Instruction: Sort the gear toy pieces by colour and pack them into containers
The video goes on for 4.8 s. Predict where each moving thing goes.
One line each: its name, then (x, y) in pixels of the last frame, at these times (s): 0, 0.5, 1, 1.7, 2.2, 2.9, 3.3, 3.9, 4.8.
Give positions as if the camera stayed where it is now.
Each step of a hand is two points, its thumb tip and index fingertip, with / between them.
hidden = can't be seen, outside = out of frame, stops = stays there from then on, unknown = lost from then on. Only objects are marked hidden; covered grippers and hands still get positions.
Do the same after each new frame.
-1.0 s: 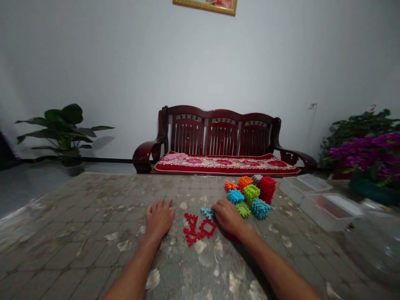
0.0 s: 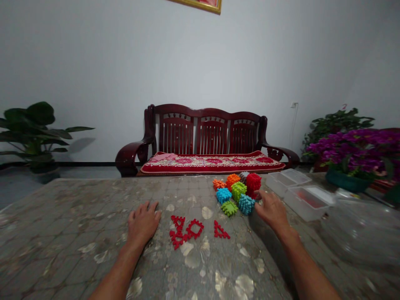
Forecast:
red square frame gear piece: (195, 228) (195, 228) (198, 218) (199, 220) (252, 174) stops
red triangular gear piece: (220, 232) (220, 232) (220, 232) (220, 232) (220, 232) (220, 232) (212, 225) (205, 223) (197, 248)
left hand: (156, 211)/(156, 204) (156, 211)/(156, 203) (156, 211)/(156, 204) (157, 211)/(156, 204) (156, 211)/(156, 204) (156, 211)/(156, 204) (157, 211)/(156, 204) (159, 212)/(159, 204) (173, 221)/(175, 218)
right hand: (259, 202)/(254, 194) (205, 236)/(200, 219) (200, 222)/(198, 220) (202, 226)/(201, 212) (248, 174)/(251, 168) (230, 210)/(227, 202) (219, 231)/(211, 227) (214, 226)/(207, 223) (209, 217)/(202, 212)

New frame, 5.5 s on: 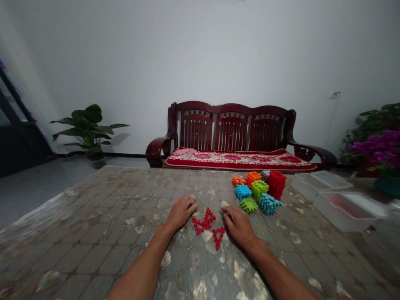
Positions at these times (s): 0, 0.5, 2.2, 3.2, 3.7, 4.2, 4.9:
red triangular gear piece: (209, 217) (207, 217) (209, 207) (288, 214) (280, 207) (283, 207) (286, 207)
red triangular gear piece: (199, 227) (199, 226) (209, 212) (288, 219) (279, 210) (282, 210) (286, 211)
left hand: (196, 204)/(195, 210) (198, 215)/(193, 211) (199, 212)/(202, 204) (196, 203)/(199, 202) (197, 204)/(198, 202) (196, 204)/(198, 204) (193, 203)/(196, 202)
right hand: (226, 215)/(220, 212) (213, 222)/(208, 219) (210, 208)/(213, 204) (294, 216)/(297, 221) (284, 204)/(286, 209) (285, 212)/(284, 201) (222, 237)/(219, 225)

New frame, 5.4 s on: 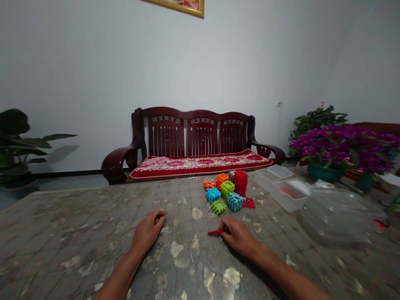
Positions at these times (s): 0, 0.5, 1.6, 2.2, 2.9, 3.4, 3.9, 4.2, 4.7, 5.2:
red triangular gear piece: (216, 232) (254, 215) (249, 201) stops
left hand: (162, 218)/(165, 216) (163, 218)/(166, 216) (163, 218)/(166, 216) (162, 218)/(166, 216) (167, 221)/(164, 210) (165, 227)/(160, 214) stops
right hand: (224, 233)/(222, 234) (260, 224)/(251, 215) (252, 203)/(250, 200) (264, 210)/(258, 206) (260, 207)/(261, 207) (260, 207)/(261, 207) (260, 208)/(261, 206) (260, 208)/(260, 206) (278, 205)/(269, 198) (321, 201)/(321, 197)

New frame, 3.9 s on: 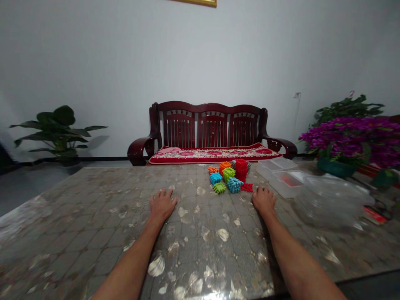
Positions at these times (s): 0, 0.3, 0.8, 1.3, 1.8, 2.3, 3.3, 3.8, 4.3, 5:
clear plastic container: (323, 194) (323, 194) (323, 194) (322, 190) (261, 178) (191, 196) (192, 202) (194, 202) (195, 203) (189, 197)
clear plastic lid: hidden hidden (324, 186) (322, 182) (260, 170) (189, 190) (192, 196) (223, 203) (254, 211) (256, 213)
left hand: (174, 197)/(172, 190) (173, 198)/(172, 191) (172, 198)/(171, 191) (173, 198)/(171, 191) (173, 198)/(173, 192) (173, 193)/(176, 186) (184, 196)/(180, 185) (184, 194)/(183, 186) (186, 203)/(182, 189) (174, 188)/(172, 184)
right hand: (257, 192)/(259, 192) (257, 193)/(258, 192) (271, 189)/(264, 183) (312, 188)/(315, 185) (258, 189)/(255, 186) (197, 211)/(191, 206) (204, 189)/(202, 187) unknown

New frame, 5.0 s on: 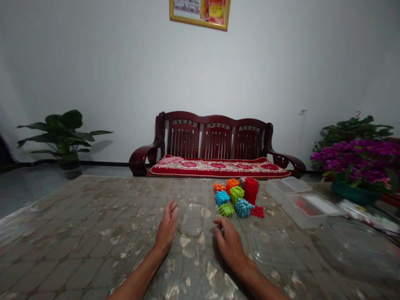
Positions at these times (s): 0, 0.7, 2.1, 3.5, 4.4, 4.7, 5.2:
light blue triangular gear piece: (246, 204) (246, 204) (246, 204) (246, 204) (244, 204) (243, 205) (226, 221)
left hand: (177, 209)/(175, 202) (183, 210)/(184, 206) (189, 232)/(184, 203) (184, 218)/(185, 203) stops
right hand: (218, 232)/(210, 225) (219, 227)/(217, 205) (219, 223)/(215, 215) (220, 226)/(215, 215) (244, 208)/(248, 197) (244, 208)/(248, 198) (229, 227)/(223, 212)

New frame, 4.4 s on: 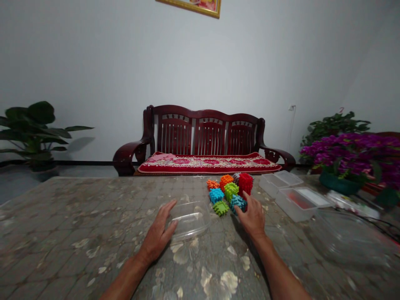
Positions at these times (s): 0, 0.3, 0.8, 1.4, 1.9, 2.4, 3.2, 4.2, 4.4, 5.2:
light blue triangular gear piece: (238, 201) (237, 201) (220, 220) (222, 223) (222, 223) (222, 223) (222, 223) (222, 223) (222, 223) hidden
light blue solid square gear piece: hidden hidden (239, 202) (238, 201) (235, 200) (184, 229) stops
light blue square frame gear piece: hidden hidden hidden hidden hidden (236, 203) (236, 202) (197, 226) stops
left hand: (174, 219)/(176, 203) (174, 219)/(176, 203) (174, 219)/(176, 203) (179, 229)/(179, 204) (179, 236)/(178, 203) stops
right hand: (239, 205)/(243, 193) (239, 205)/(242, 194) (223, 226)/(217, 211) (238, 205)/(244, 196) (233, 206)/(239, 193) (201, 222)/(201, 203) (239, 206)/(242, 197) (232, 207)/(232, 197) (236, 206)/(236, 196) (205, 219)/(199, 215)

